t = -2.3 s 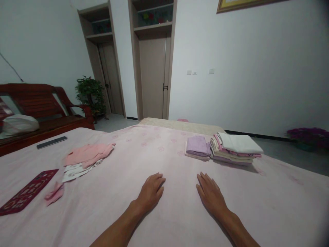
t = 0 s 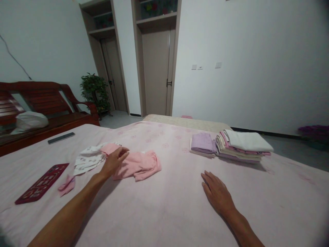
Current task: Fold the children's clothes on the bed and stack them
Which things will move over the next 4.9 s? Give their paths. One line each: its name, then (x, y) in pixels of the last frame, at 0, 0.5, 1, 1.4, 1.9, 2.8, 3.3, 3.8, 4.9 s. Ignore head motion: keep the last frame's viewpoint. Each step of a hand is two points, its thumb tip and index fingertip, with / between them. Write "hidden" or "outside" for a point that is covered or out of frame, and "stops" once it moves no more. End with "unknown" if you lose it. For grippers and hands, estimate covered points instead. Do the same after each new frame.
pink children's pants: (135, 163) (133, 164) (133, 164) (135, 163) (140, 156) (157, 178) (181, 173) (184, 181) (197, 200)
small pink cloth: (67, 185) (77, 165) (82, 153) (85, 147) stops
right hand: (204, 184)/(202, 175) (205, 184)/(202, 175) (204, 184)/(202, 175) (204, 184)/(202, 176) (205, 184)/(202, 176) (183, 174)/(177, 167) (234, 185)/(234, 183) (232, 188)/(233, 183) unknown

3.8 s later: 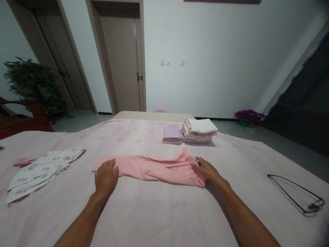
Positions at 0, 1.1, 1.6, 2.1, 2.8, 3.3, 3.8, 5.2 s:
pink children's pants: (157, 169) (170, 181) (171, 181) (174, 176) (176, 172) (174, 173) (174, 173) (174, 180)
left hand: (116, 166)/(115, 161) (112, 161)/(109, 163) (116, 151)/(115, 155) (119, 144)/(118, 147) (128, 139)/(126, 141) (147, 150)/(148, 144) (134, 156)/(135, 149) unknown

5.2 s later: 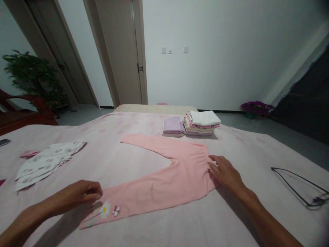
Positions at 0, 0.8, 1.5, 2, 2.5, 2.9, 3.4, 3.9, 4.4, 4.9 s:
pink children's pants: (174, 172) (174, 170) (174, 170) (173, 170) (174, 169) (166, 149) (169, 149) (170, 149) (170, 138) (168, 152)
right hand: (210, 164)/(208, 160) (198, 172)/(194, 160) (207, 172)/(205, 160) (220, 185)/(213, 179) (216, 170)/(214, 169) (207, 141)/(206, 144) (201, 143)/(202, 146) (202, 146)/(203, 145) (211, 135)/(211, 136) (217, 162)/(212, 160)

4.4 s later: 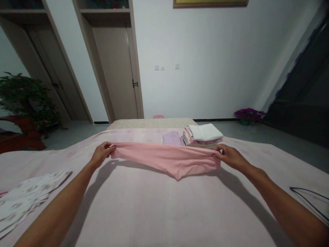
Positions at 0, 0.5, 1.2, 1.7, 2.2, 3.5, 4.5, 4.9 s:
pink children's pants: (170, 159) (169, 177) (171, 177) (171, 176) (170, 176) (172, 176) (176, 178) (176, 178)
left hand: (116, 147)/(114, 148) (102, 183)/(106, 181) (112, 176)/(111, 178) (115, 172)/(112, 175) (113, 170)/(112, 171) (146, 172)/(147, 166) (181, 160)/(177, 164) (178, 160)/(177, 162)
right hand: (216, 155)/(216, 155) (228, 188)/(222, 185) (231, 190)/(224, 183) (231, 189)/(224, 183) (231, 189)/(224, 183) (214, 166)/(216, 164) (213, 172)/(214, 168) (214, 169)/(215, 165)

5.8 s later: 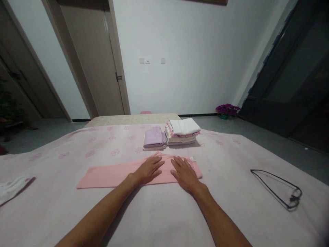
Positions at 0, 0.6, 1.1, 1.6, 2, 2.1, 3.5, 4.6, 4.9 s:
pink children's pants: (157, 173) (157, 173) (157, 173) (143, 173) (142, 171) (142, 172) (146, 165) (146, 175) (147, 174)
left hand: (161, 172)/(165, 163) (117, 173)/(120, 162) (89, 177)/(91, 171) (82, 183)/(89, 181) (75, 176)/(79, 174) (72, 177)/(76, 175) (78, 174)/(81, 171) (117, 189)/(118, 193) (115, 183)/(117, 183)
right hand: (173, 170)/(171, 160) (175, 169)/(175, 160) (177, 174)/(174, 170) (193, 174)/(188, 174) (196, 166)/(194, 167) (198, 165)/(195, 165) (203, 170)/(199, 170) (175, 181)/(174, 184) (176, 178)/(173, 179)

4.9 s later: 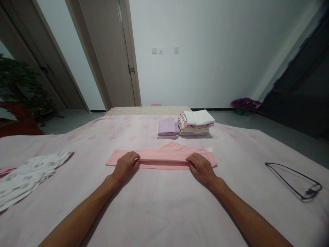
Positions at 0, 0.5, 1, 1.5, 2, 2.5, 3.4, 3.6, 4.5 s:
left hand: (138, 161)/(139, 161) (137, 162)/(139, 163) (137, 162)/(137, 165) (137, 164)/(136, 166) (137, 164)/(137, 166) (134, 166)/(136, 167) (135, 162)/(135, 165) (133, 156)/(134, 158) (126, 151)/(127, 146)
right hand: (190, 162)/(187, 163) (190, 165)/(189, 165) (195, 163)/(193, 164) (206, 164)/(202, 163) (195, 157)/(193, 156) (166, 145)/(166, 145) (164, 151)/(163, 147) (161, 160)/(160, 151) (191, 153)/(193, 146)

